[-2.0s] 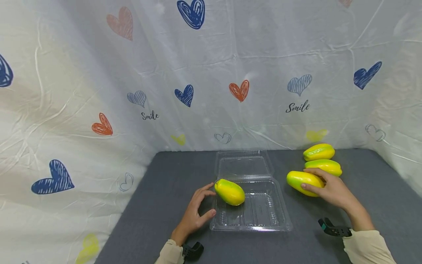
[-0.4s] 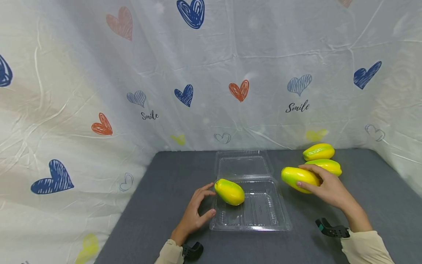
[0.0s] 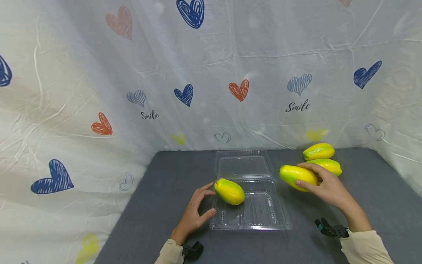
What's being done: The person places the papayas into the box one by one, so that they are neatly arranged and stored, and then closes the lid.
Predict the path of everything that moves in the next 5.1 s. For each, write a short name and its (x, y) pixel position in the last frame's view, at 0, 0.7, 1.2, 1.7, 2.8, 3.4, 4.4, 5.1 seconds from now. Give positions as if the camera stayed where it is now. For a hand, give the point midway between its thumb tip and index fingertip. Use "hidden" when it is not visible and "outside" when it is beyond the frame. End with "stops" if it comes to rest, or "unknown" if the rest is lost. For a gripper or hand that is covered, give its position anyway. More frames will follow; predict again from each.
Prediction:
yellow-green papaya: (299, 178) (296, 178) (294, 179) (288, 180) (274, 185) (266, 191) (255, 197) (239, 205)
right hand: (296, 174) (294, 174) (291, 175) (286, 177) (272, 182) (262, 188) (252, 195) (236, 203)

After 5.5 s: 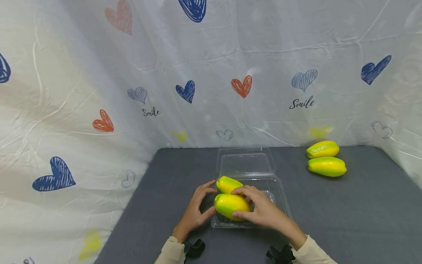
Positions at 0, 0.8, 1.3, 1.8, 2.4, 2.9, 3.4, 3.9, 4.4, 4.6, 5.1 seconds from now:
right hand: (230, 205) (230, 210) (231, 209) (236, 205) (248, 196) (252, 193) (260, 191) (272, 185) (279, 185) (282, 183) (290, 181)

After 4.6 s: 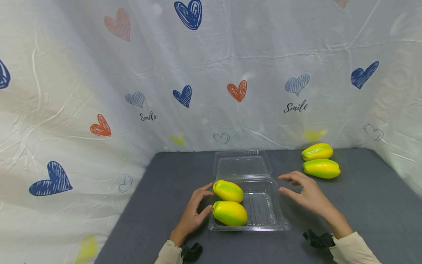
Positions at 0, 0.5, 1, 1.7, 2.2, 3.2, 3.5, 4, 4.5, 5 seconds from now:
right hand: (278, 185) (286, 182) (294, 178) (302, 177) (307, 175) (316, 164) (319, 164) stops

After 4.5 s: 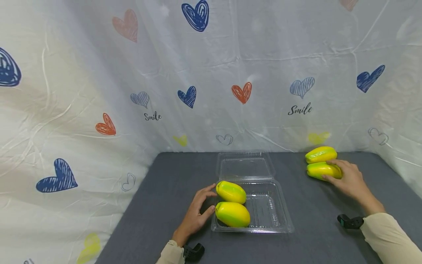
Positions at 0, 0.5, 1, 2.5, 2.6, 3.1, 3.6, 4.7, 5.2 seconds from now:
yellow-green papaya: (325, 172) (325, 172) (325, 173) (317, 173) (316, 173) (308, 172) (302, 173) (284, 175) (279, 176)
right hand: (324, 168) (323, 169) (323, 170) (316, 171) (315, 171) (308, 171) (302, 170) (284, 173) (279, 173)

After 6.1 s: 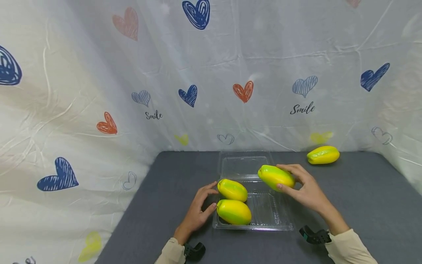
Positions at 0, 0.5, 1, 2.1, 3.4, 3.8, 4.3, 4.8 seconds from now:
yellow-green papaya: (276, 178) (274, 181) (269, 185) (262, 190) stops
right hand: (276, 176) (273, 178) (268, 182) (261, 190) (261, 192) (261, 192) (260, 193) (262, 189)

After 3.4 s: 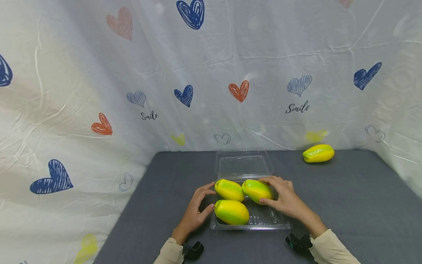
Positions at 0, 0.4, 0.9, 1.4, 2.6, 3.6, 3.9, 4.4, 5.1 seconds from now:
right hand: (257, 191) (257, 191) (256, 192) (258, 188) (274, 177) (296, 169) (304, 166) (316, 160) (319, 153)

